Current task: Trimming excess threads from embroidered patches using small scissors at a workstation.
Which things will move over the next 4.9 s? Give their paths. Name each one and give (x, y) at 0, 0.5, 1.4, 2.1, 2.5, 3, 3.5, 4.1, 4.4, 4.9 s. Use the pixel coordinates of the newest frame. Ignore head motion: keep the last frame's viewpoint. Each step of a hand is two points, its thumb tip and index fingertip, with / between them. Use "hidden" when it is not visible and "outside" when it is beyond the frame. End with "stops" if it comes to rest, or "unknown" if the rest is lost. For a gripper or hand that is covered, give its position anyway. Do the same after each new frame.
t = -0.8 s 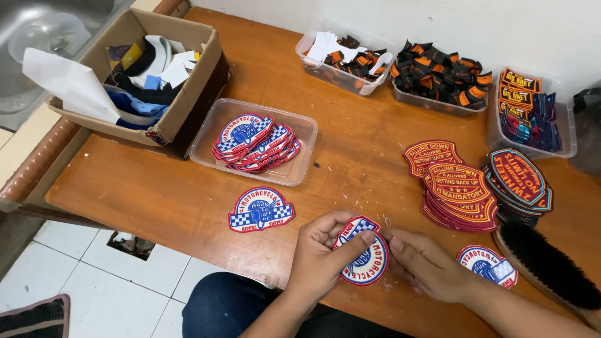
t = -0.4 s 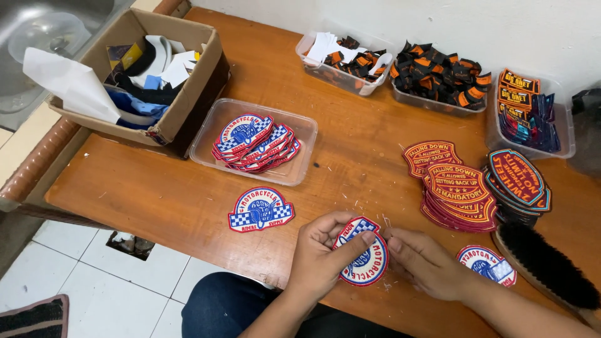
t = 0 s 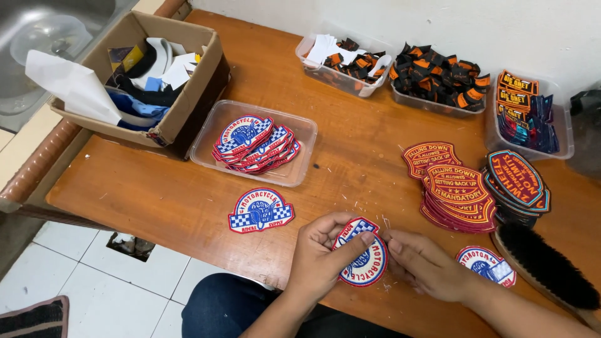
red, white and blue motorcycle patch: (362, 253) (361, 254) (343, 263) (349, 276) (349, 276) (349, 275) (348, 274) (363, 253) (374, 262) (377, 264)
small black thread snips: (393, 253) (393, 254) (395, 243) (398, 256) (400, 255) (401, 254) (401, 253) (431, 221) (422, 232) (425, 229)
left hand: (371, 237)/(364, 228) (371, 238)/(367, 230) (364, 236)/(366, 241) (373, 247)/(379, 248) (373, 248)/(378, 249) (373, 248)/(378, 248) (372, 246)/(377, 248) (357, 226)/(366, 224) (373, 238)/(386, 227) (376, 238)/(381, 244)
right hand: (390, 243)/(377, 263) (391, 241)/(397, 267) (394, 254)/(380, 224) (393, 259)/(384, 248) (394, 259)/(384, 245) (392, 255)/(384, 245) (397, 255)/(386, 242) (424, 239)/(411, 209) (391, 238)/(390, 238) (393, 227)/(392, 241)

